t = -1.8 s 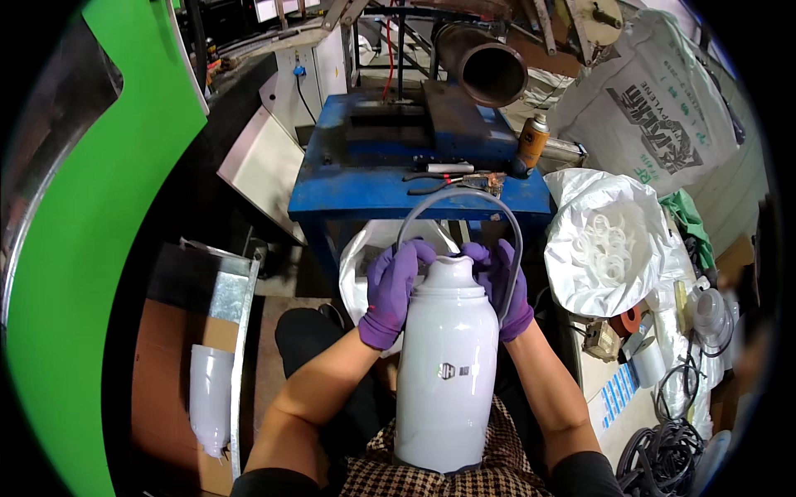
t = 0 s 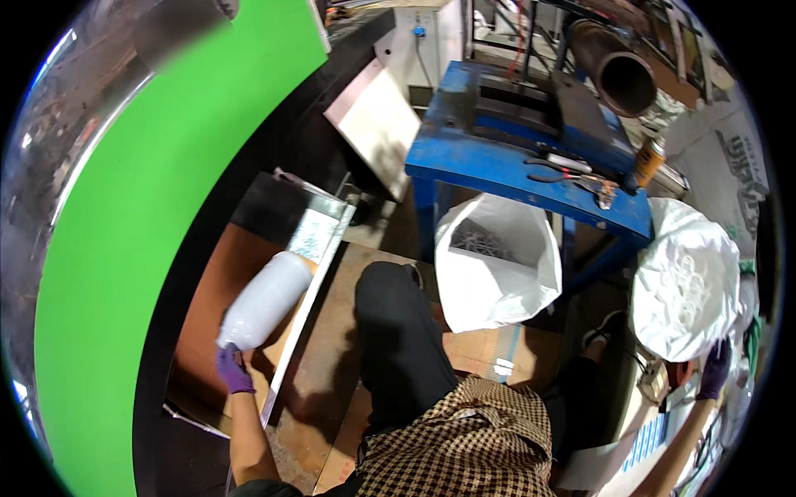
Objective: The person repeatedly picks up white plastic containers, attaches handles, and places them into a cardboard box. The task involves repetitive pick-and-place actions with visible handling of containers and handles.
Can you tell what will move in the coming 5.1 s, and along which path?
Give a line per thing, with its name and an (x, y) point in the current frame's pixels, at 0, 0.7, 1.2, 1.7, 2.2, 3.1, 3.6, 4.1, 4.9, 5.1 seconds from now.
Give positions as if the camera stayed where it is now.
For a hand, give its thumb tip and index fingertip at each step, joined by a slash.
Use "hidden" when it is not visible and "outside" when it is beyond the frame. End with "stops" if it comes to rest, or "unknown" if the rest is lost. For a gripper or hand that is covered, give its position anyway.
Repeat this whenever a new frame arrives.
white plastic thermos shell: (265, 302) (271, 315) (359, 271) (532, 307) (535, 302) (550, 304) (493, 266) (493, 277) stops
white plastic sprue: hidden (268, 294) (356, 320) (522, 375) hidden hidden hidden hidden hidden hidden
left hand: (235, 350)/(232, 347) (288, 309)/(261, 269) (382, 311)/(359, 258) (537, 372)/(561, 343) (536, 358)/(555, 330) (500, 326)/(488, 244) (529, 288)/(530, 245) (532, 308)/(537, 265) (539, 329)/(558, 302) (534, 332)/(555, 308)
right hand: (720, 346)/(724, 334) (593, 366)/(589, 359) (515, 381)/(520, 365) (513, 387)/(522, 363) (528, 373)/(516, 349) (694, 295)/(702, 288) unknown

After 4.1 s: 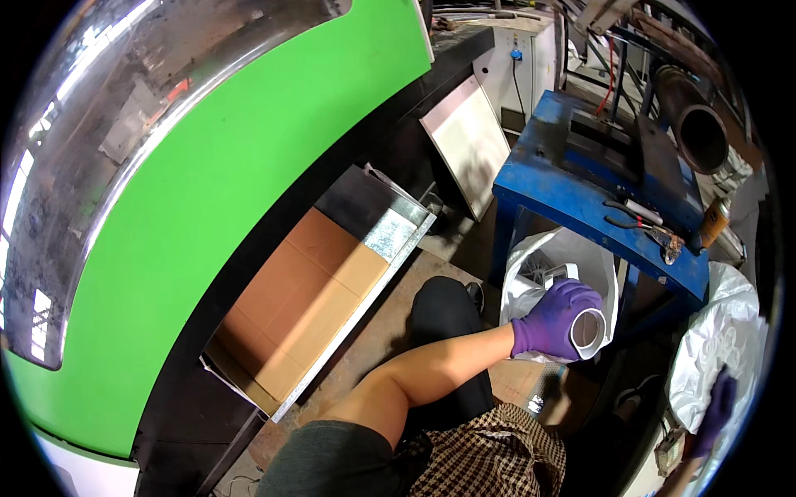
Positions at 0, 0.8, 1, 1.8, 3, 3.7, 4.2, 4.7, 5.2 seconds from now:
white plastic thermos shell: (553, 308) (551, 318) (551, 315) (589, 329) (633, 372) (616, 324) (668, 153) (671, 109) (632, 98)
small blue and white sticker: hidden hidden hidden hidden (694, 364) (702, 316) hidden hidden hidden
left hand: (580, 346)/(594, 305) (582, 369)/(606, 345) (577, 371)/(602, 350) (534, 415)/(556, 428) (561, 413)/(570, 439) (557, 401)/(574, 324) (678, 248)/(710, 197) (691, 186)/(704, 180) (408, 245)/(402, 230)
right hand: (705, 381)/(712, 365) (582, 372)/(581, 369) (576, 378)/(576, 372) outside (700, 361)/(692, 374) (718, 319)/(716, 316) (685, 419)/(701, 417) (669, 413)/(696, 402) (668, 442)/(686, 429)

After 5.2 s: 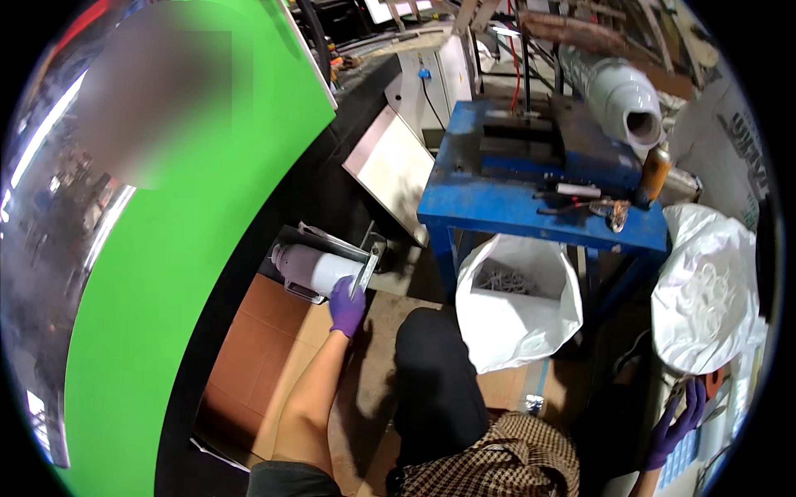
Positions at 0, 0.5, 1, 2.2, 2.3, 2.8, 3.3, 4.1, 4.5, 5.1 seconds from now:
white plastic thermos shell: (317, 270) (326, 267) (318, 267) (585, 404) (591, 403) (557, 331) (536, 316) (564, 310) (544, 302) (534, 314)
white plastic sprue: hidden hidden hidden (525, 273) (525, 274) (545, 352) (578, 361) (533, 370) hidden hidden
left hand: (366, 287)/(356, 274) (365, 284)/(340, 268) (325, 290)/(301, 275) (520, 324)/(549, 294) (531, 334)/(565, 284) (555, 370)/(563, 324) (560, 372)/(573, 346) (567, 338)/(569, 307) (543, 322)/(538, 282) (552, 343)/(552, 302)
right hand: (679, 400)/(694, 381) (609, 396)/(607, 384) (604, 417)/(604, 399) (614, 422)/(611, 411) (621, 414)/(618, 404) (566, 405)/(582, 379) (535, 395)/(542, 371) (547, 362)/(545, 331) (698, 326)/(707, 327) (695, 330)/(700, 332)

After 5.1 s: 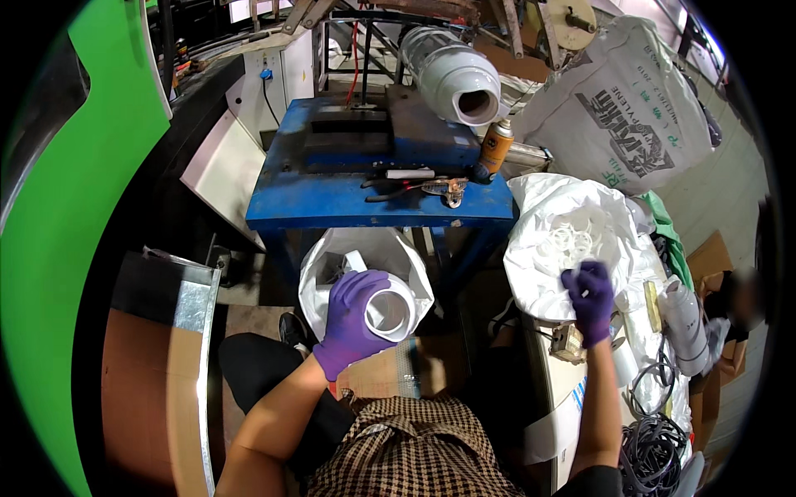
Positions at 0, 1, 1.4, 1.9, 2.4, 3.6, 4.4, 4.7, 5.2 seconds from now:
white plastic thermos shell: (453, 77) (453, 77) (453, 77) (453, 77) (453, 77) (453, 77) (540, 350) (484, 412) (472, 405)
white plastic thermos shell: (373, 302) (373, 316) (418, 309) (521, 313) (544, 323) (545, 318) (383, 128) (504, 79) (542, 83)
small blue and white sticker: hidden hidden hidden hidden (600, 387) (553, 266) (409, 51) hidden hidden
left hand: (404, 326)/(393, 287) (418, 342)/(428, 319) (411, 360)/(415, 335) (412, 404)/(430, 408) (445, 391)/(463, 404) (419, 409)/(389, 324) (323, 245)/(284, 186) (474, 147)/(503, 111) (505, 184)/(536, 167)
right hand: (563, 283)/(569, 284) (409, 356)/(411, 347) (388, 385)/(388, 364) (577, 401)/(587, 392) (590, 374)/(594, 371) (565, 249)/(562, 250) (573, 411)/(587, 381) (518, 433)/(533, 415) (498, 413)/(507, 397)

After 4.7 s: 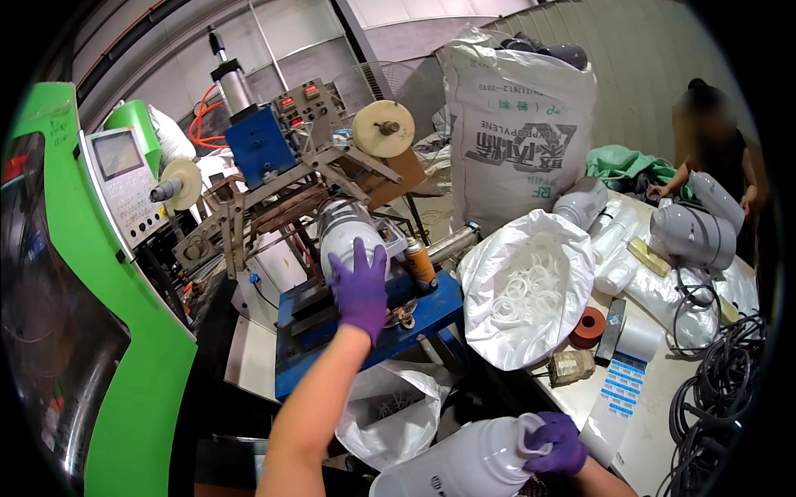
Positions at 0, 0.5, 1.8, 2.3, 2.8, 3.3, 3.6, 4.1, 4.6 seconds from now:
white plastic thermos shell: (460, 470) (441, 468) (421, 465) (427, 461) (402, 462) (412, 460) (426, 459) (406, 466) (450, 446)
white plastic thermos shell: (351, 239) (360, 231) (257, 312) stops
grey curved plastic handle: hidden hidden hidden (667, 279) (349, 344) (358, 336) (381, 337) (446, 453) outside
left hand: (374, 290)/(375, 252) (402, 304)/(419, 274) (373, 397)/(384, 394) (379, 399)/(388, 389) (362, 397)/(385, 385) (367, 395)/(369, 374) (350, 383)/(347, 365) (385, 440)/(388, 416) (364, 469)/(403, 459)
right hand: (519, 472)/(529, 451) (477, 465)/(483, 451) (693, 298)/(693, 283) (671, 300)/(673, 273) (390, 377)/(397, 381) (402, 367)/(401, 367) (430, 370)/(411, 373) (433, 357)/(397, 375) (466, 359)/(459, 361)

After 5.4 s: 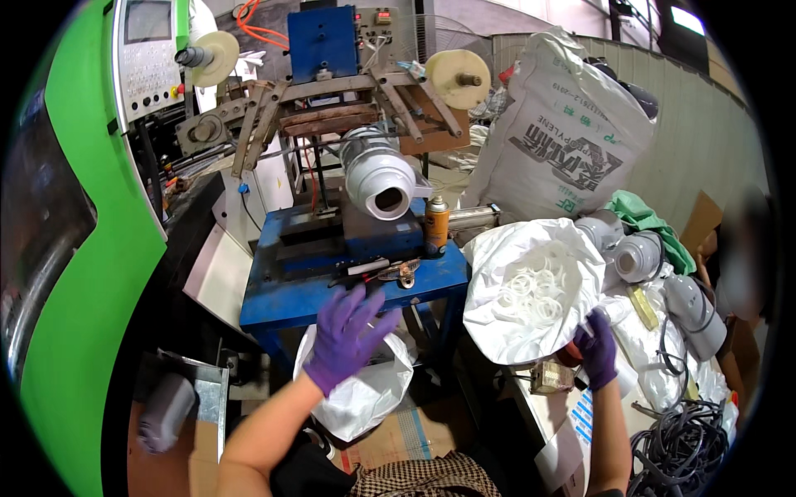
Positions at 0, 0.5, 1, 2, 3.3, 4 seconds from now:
white plastic thermos shell: (377, 176) (404, 186) (391, 406) (382, 430) (380, 430) (373, 429)
grey curved plastic handle: hidden hidden (663, 339) (365, 284) (369, 296) (384, 295)
left hand: (382, 327)/(400, 315) (385, 252)/(409, 238) (334, 309)/(331, 306) (355, 352)/(375, 350) (333, 343)/(345, 361) (343, 351)/(357, 350)
right hand: (603, 320)/(595, 312) (633, 372)/(648, 354) (671, 365)/(673, 365) (416, 320)/(401, 336) (449, 329)/(407, 329) (392, 381)/(387, 351)

